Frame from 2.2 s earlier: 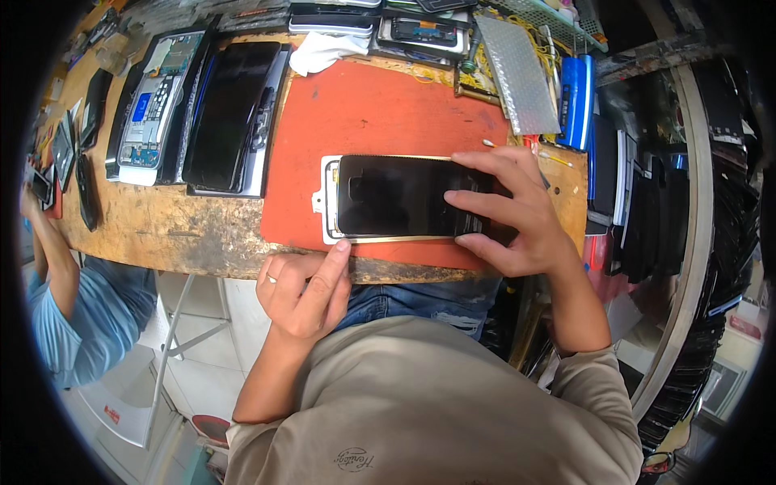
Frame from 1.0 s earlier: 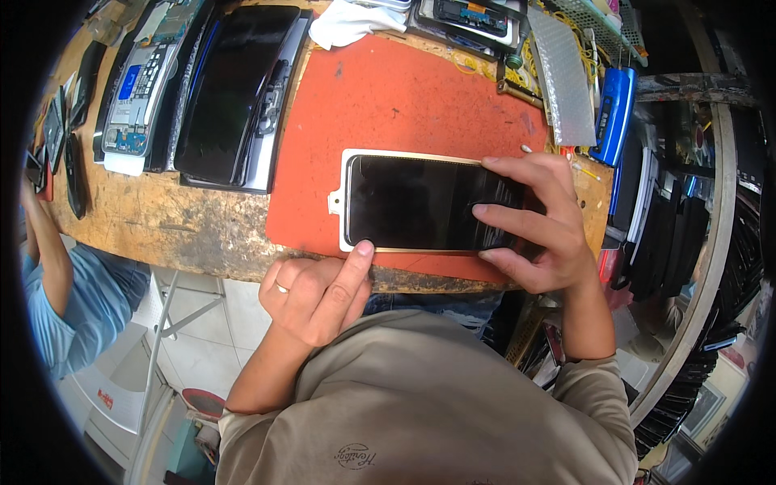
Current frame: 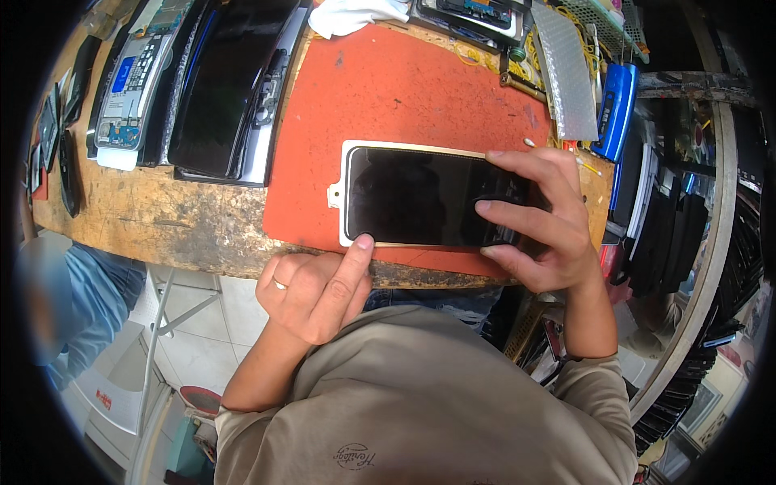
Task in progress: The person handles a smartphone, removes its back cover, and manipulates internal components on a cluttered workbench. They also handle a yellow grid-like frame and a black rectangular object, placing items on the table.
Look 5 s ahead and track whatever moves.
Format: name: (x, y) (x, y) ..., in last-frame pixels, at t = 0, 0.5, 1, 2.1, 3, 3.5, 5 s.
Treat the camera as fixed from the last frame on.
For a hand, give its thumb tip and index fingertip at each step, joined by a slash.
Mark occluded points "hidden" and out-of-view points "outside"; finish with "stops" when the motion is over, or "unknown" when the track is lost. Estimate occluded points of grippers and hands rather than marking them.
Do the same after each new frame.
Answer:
black phone screen panel: (434, 198) (434, 198) (433, 198) (434, 196) (430, 195) (428, 199) (450, 195)
left hand: (347, 262)/(366, 233) (350, 265)/(366, 235) (348, 263)/(365, 233) (348, 264)/(366, 234) (385, 271)/(378, 214) (376, 269)/(370, 217) (494, 277)/(458, 168)
right hand: (494, 249)/(483, 207) (493, 253)/(482, 211) (490, 252)/(479, 212) (491, 244)/(475, 204) (488, 243)/(463, 204) (485, 245)/(459, 209) (477, 252)/(455, 212)

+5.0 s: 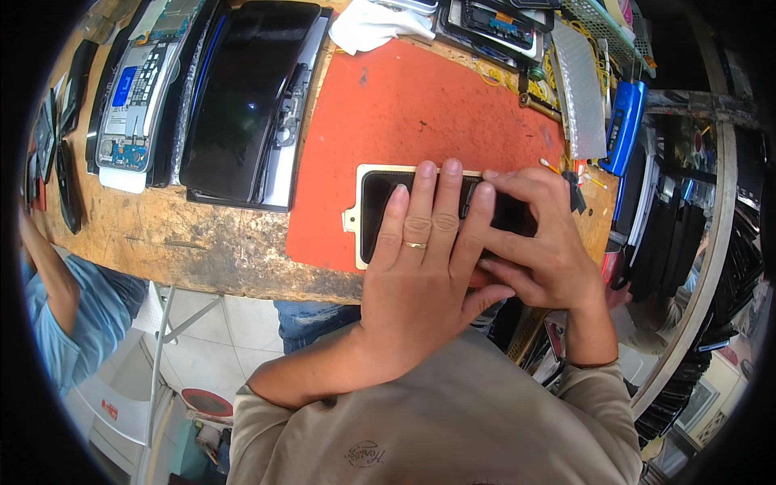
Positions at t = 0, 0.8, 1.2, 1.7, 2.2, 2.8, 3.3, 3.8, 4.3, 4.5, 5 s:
black phone screen panel: (467, 212) (464, 217) (465, 211) (434, 201) (427, 201) (433, 203) (436, 205) (397, 226) (435, 205) (433, 204) (439, 207)
tan phone alignment frame: (449, 218) (455, 215) (459, 209) (433, 208) (431, 208) (434, 210) (432, 216) (408, 227) (440, 215) stops
left hand: (507, 290)/(477, 186) (466, 273)/(435, 173) (462, 271)/(438, 174) (424, 282)/(455, 215) (405, 263)/(447, 216) (411, 271)/(446, 229) (431, 279)/(455, 243) (451, 304)/(464, 265) (452, 223)/(437, 202) (460, 255)/(455, 234) (414, 440)/(430, 421)
right hand: (490, 265)/(472, 229) (494, 296)/(495, 276) (475, 302)/(480, 279) (493, 308)/(502, 300) (494, 301)/(502, 305) (472, 303)/(493, 285) (492, 282)/(517, 252) (424, 293)/(446, 241) (393, 323)/(408, 297) (398, 331)/(410, 312) (389, 357)/(397, 300)

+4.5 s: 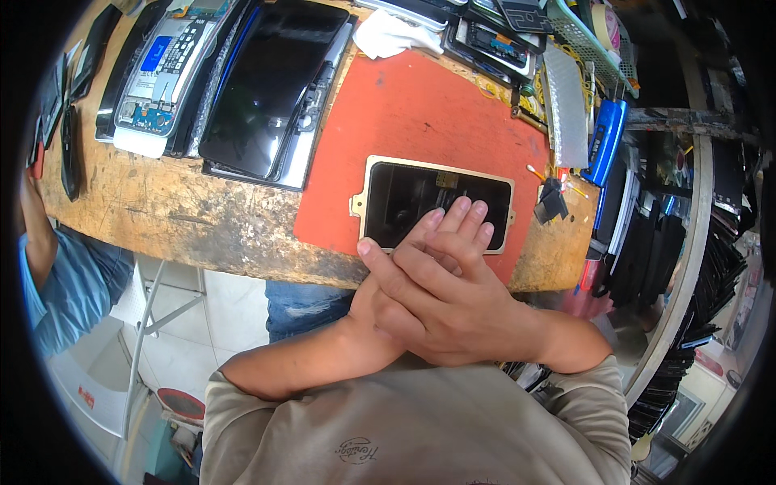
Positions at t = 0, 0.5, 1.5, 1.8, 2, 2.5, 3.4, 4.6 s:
black phone screen panel: (430, 200) (436, 203) (426, 197) (424, 196) (422, 194) (431, 201) (408, 200) (409, 201)
tan phone alignment frame: (434, 206) (435, 207) (422, 204) (421, 203) (419, 202) (433, 205) (405, 203) (406, 206)
left hand: (450, 252)/(446, 233) (408, 429)/(423, 410) (423, 284)/(457, 229) (419, 302)/(453, 233) (428, 275)/(452, 229) (447, 285)/(461, 234) (408, 266)/(445, 226) (413, 259)/(450, 224)
right hand: (393, 320)/(404, 300) (382, 345)/(393, 289) (450, 310)/(480, 282) (464, 272)/(496, 233) (474, 260)/(500, 218) (371, 283)/(394, 227) (485, 304)/(498, 297) (479, 287)/(495, 289)

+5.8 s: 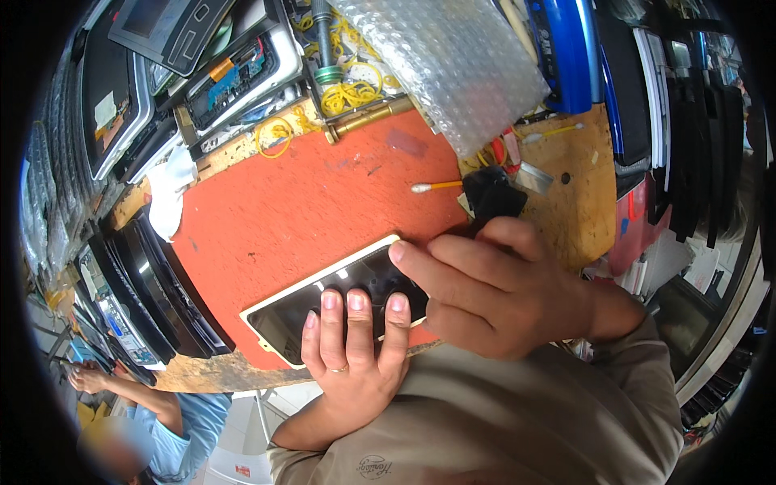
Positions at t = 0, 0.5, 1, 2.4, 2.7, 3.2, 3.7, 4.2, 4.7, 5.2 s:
black phone screen panel: (342, 297) (342, 295) (336, 295) (330, 291) (330, 291) (330, 271) (344, 249) hidden hidden hidden
tan phone alignment frame: (342, 301) (343, 302) (345, 296) (334, 291) (334, 291) (330, 273) (334, 257) (334, 228) (308, 192) (313, 192)
yellow rubber band: hidden hidden hidden hidden hidden hidden hidden hidden (383, 246) (358, 243)
left hand: (392, 326)/(387, 296) (395, 322)/(405, 294) (412, 320)/(414, 278) (419, 467)/(428, 450) (355, 422)/(359, 319) (381, 326)/(382, 296) (378, 299)/(380, 260) (319, 279)/(322, 246) (275, 203)/(281, 160) (329, 225)/(299, 199)
right hand: (435, 309)/(459, 308) (449, 309)/(462, 300) (416, 316)/(414, 297) (357, 381)/(352, 364) (363, 376)/(354, 357) (457, 325)/(468, 315) (527, 100)/(530, 102) (523, 77)/(521, 71) (414, 249)/(412, 221) (340, 202)/(350, 205)

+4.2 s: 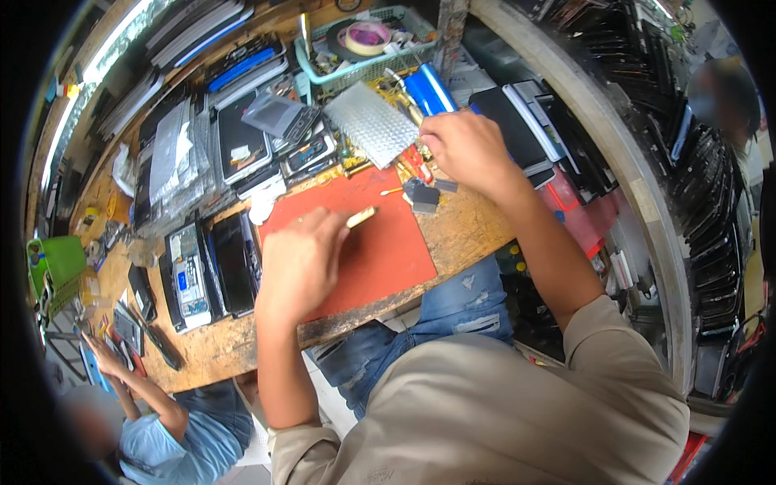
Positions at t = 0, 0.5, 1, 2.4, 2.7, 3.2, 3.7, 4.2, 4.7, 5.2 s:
tan phone alignment frame: (348, 222) (337, 209) (340, 208) (305, 248) (319, 254) (243, 215) (311, 280) (295, 224) (299, 271) (316, 271)
yellow rubber band: hidden (365, 205) (355, 208) hidden (330, 235) (295, 212) (323, 268) (260, 220) (286, 276) (295, 295)
yellow rubber band: hidden (376, 225) (376, 225) hidden hidden hidden hidden (361, 240) (344, 250) (324, 266)
left hand: (338, 233)/(341, 217) (323, 197)/(327, 184) (345, 212)/(333, 199) (304, 247)/(294, 239) (305, 258)/(300, 257) (219, 221)/(219, 214) (289, 258)/(283, 259) (289, 246)/(259, 220) (274, 279)/(269, 257) (325, 266)/(309, 255)
right hand: (425, 141)/(428, 141) (375, 201)/(377, 198) (348, 184)/(352, 191) (314, 245)/(319, 239) (340, 214)/(344, 217) (341, 225)/(329, 173) (319, 269)/(298, 250) (376, 242)/(376, 231) (351, 245)/(348, 239) (328, 264)/(331, 261)

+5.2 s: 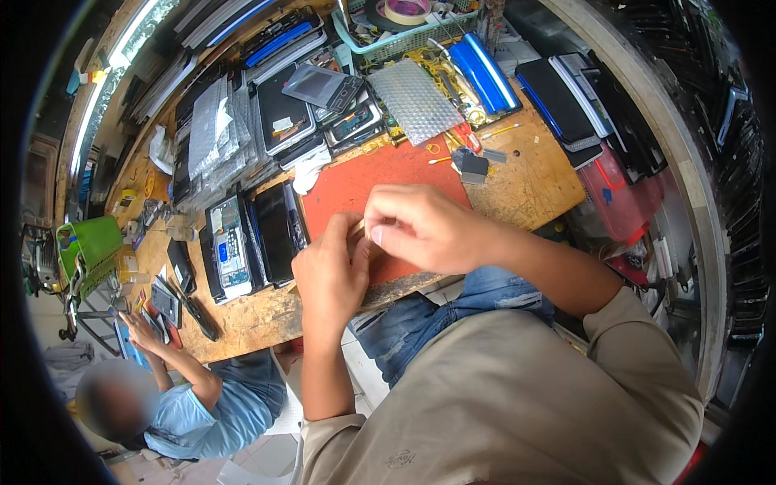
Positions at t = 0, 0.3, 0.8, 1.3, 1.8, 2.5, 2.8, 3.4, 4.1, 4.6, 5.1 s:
tan phone alignment frame: (360, 240) (299, 258) (354, 276) (354, 237) (355, 234) (353, 238) (340, 191) (345, 202) (354, 215) (360, 198) (365, 199)
yellow rubber band: (338, 264) (344, 278) (354, 298) (338, 267) (347, 249) (362, 223) (368, 212) (369, 216) hidden hidden hidden
yellow rubber band: (369, 235) (355, 246) (364, 254) (352, 247) (351, 242) (349, 234) (332, 186) (343, 197) hidden hidden hidden
yellow rubber band: hidden hidden hidden (356, 166) (377, 202) (348, 212) (306, 177) (325, 185) hidden hidden hidden
bubble wrap sheet: (415, 102) (415, 102) (415, 102) (415, 102) (415, 102) (415, 102) (415, 102) (415, 102) (415, 102) (415, 102) (456, 73)
left hand: (370, 235)/(355, 224) (276, 237)/(272, 234) (354, 246)/(336, 236) (327, 223)/(325, 227) (340, 243)/(330, 238) (327, 225)/(314, 219) (323, 197)/(296, 168) (301, 194)/(298, 177) (325, 206)/(319, 207) (357, 197)/(352, 155) (349, 191)/(331, 176)
right hand: (374, 233)/(377, 230) (402, 241)/(397, 246) (380, 258)/(364, 241) (368, 160)/(369, 159) (371, 192)/(375, 201) (360, 215)/(352, 204) (426, 57)/(421, 58) (432, 75)/(433, 71) (678, 67)/(680, 67) (652, 48)/(652, 35) (503, 104)/(507, 94)

